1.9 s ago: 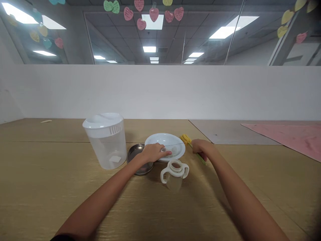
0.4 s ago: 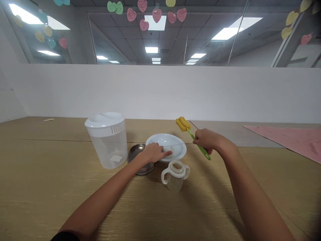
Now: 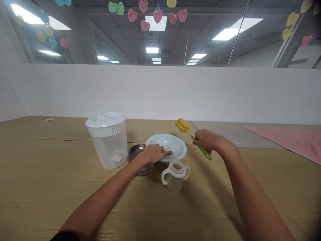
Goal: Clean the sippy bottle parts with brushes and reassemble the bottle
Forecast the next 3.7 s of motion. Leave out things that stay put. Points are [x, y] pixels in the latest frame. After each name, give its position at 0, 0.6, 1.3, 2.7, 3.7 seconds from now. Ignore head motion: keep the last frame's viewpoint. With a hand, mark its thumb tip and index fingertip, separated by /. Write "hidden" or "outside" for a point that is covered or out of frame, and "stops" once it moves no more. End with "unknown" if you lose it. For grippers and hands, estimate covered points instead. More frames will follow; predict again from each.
yellow sponge brush with green handle: [193, 137] [192, 137] [192, 137] [184, 136] [181, 138]
clear straw with white weighted end: hidden hidden hidden [161, 124] [151, 122]
thin wire straw brush: [172, 143] [170, 140] [167, 138] [167, 145] [167, 145]
left hand: [172, 152]/[160, 157] [170, 150]/[162, 156] [158, 149]/[161, 148] [161, 126]/[162, 123] [146, 121]/[150, 121]
right hand: [195, 144]/[199, 145] [195, 144]/[199, 146] [196, 144]/[199, 148] [187, 140]/[191, 148] [187, 143]/[192, 151]

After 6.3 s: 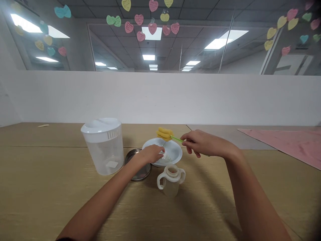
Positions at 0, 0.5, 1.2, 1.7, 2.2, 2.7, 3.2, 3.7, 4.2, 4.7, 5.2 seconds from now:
yellow sponge brush with green handle: [179, 141] [181, 139] [176, 139] [173, 153] [173, 157] [175, 147] [176, 145] stops
clear dome bottle cap: [164, 157] [163, 155] [142, 123] [146, 156] [147, 159] [133, 144] [137, 151] [139, 154] [140, 156] [141, 157] [139, 154]
left hand: [164, 155]/[165, 153] [163, 160]/[162, 151] [142, 122]/[142, 116] [145, 162]/[143, 149] [142, 151]/[150, 150] [135, 143]/[133, 137] [138, 150]/[138, 142] [139, 149]/[139, 146] [139, 151]/[137, 150] [136, 159]/[141, 151] [139, 148]/[143, 142]
right hand: [184, 144]/[188, 152] [185, 144]/[190, 150] [184, 143]/[185, 153] [181, 154]/[176, 162] [182, 159]/[174, 163] [181, 148]/[177, 153] [183, 145]/[177, 151] stops

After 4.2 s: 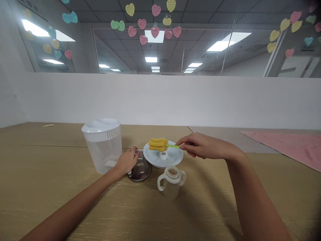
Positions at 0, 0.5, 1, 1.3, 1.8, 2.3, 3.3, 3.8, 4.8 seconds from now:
yellow sponge brush with green handle: [176, 147] [177, 147] [177, 146] [178, 146] [178, 145] [177, 145] [178, 145] [180, 143] [182, 138]
clear silicone nipple: [172, 160] [172, 160] [172, 160] [172, 160] [172, 160] [172, 160] [169, 159] [160, 150] [153, 135]
left hand: [139, 152]/[138, 151] [136, 160]/[141, 152] [139, 148]/[143, 143] [155, 156]/[158, 155] [162, 163]/[167, 157] [165, 163]/[168, 155] [166, 163]/[172, 166] [165, 152]/[166, 150] [154, 137]/[153, 139]
right hand: [181, 147]/[177, 152] [181, 147]/[178, 153] [182, 147]/[178, 152] [182, 147]/[179, 151] [183, 147]/[179, 152] [183, 146]/[178, 151] [183, 146]/[179, 152] [184, 144]/[181, 149] [188, 139]/[192, 148]

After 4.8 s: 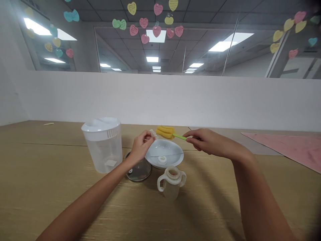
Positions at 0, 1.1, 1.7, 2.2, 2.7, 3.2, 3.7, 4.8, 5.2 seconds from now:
clear silicone nipple: [153, 135] [141, 147] [139, 167] [137, 170] stops
small white plastic ring: [162, 159] [162, 159] [162, 159] [162, 159] [162, 159] [162, 159] [162, 159] [160, 157] [158, 136]
left hand: [154, 137]/[154, 139] [140, 147]/[144, 146] [135, 173]/[141, 169] [136, 173]/[140, 170] [143, 175]/[144, 167] [136, 176]/[138, 170] [151, 153]/[153, 153] [163, 157]/[158, 159] [160, 138]/[156, 139]
right hand: [189, 140]/[193, 148] [185, 144]/[178, 143] stops

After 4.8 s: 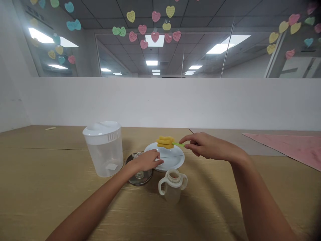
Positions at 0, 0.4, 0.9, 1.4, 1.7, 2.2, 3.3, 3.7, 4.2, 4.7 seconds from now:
yellow sponge brush with green handle: [182, 146] [181, 146] [181, 143] [179, 140] [186, 134] [185, 136] [185, 140] stops
small white plastic ring: [160, 160] [157, 138] [155, 134] [152, 135] [147, 134] [143, 150] [139, 171] [139, 173] [138, 174] [141, 175]
left hand: [164, 160]/[159, 162] [160, 140]/[157, 142] [157, 136]/[153, 129] [153, 131]/[155, 128] [152, 134]/[149, 127] [145, 155]/[140, 152] [142, 174]/[140, 168] [143, 177]/[142, 170] [142, 179]/[142, 170] [140, 176]/[142, 170]
right hand: [187, 146]/[180, 146] [186, 145]/[179, 146] [185, 144]/[177, 143] [185, 143]/[177, 141] [187, 138]/[183, 134] [188, 139]/[183, 136] [188, 143]/[182, 140] [188, 144]/[182, 140] [190, 143]/[182, 140] [191, 144]/[183, 143]

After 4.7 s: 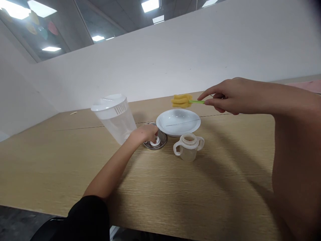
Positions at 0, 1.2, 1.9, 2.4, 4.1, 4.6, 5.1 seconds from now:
yellow sponge brush with green handle: [202, 102] [201, 101] [199, 103] [199, 104] [214, 117] [211, 124] [209, 128]
thin wire straw brush: [181, 123] [181, 123] [181, 123] [180, 123] [179, 125] [180, 124] [175, 115]
left hand: [155, 143]/[156, 138] [182, 129]/[181, 128] [176, 128]/[179, 121] [177, 130]/[179, 127] [178, 128]/[177, 121] [178, 129]/[179, 128] [178, 120]/[178, 124]
right hand: [211, 104]/[199, 105] [211, 102]/[199, 103] [208, 103]/[198, 104] [208, 104]/[198, 103] [214, 117]/[215, 117] [211, 128]/[213, 126] unknown

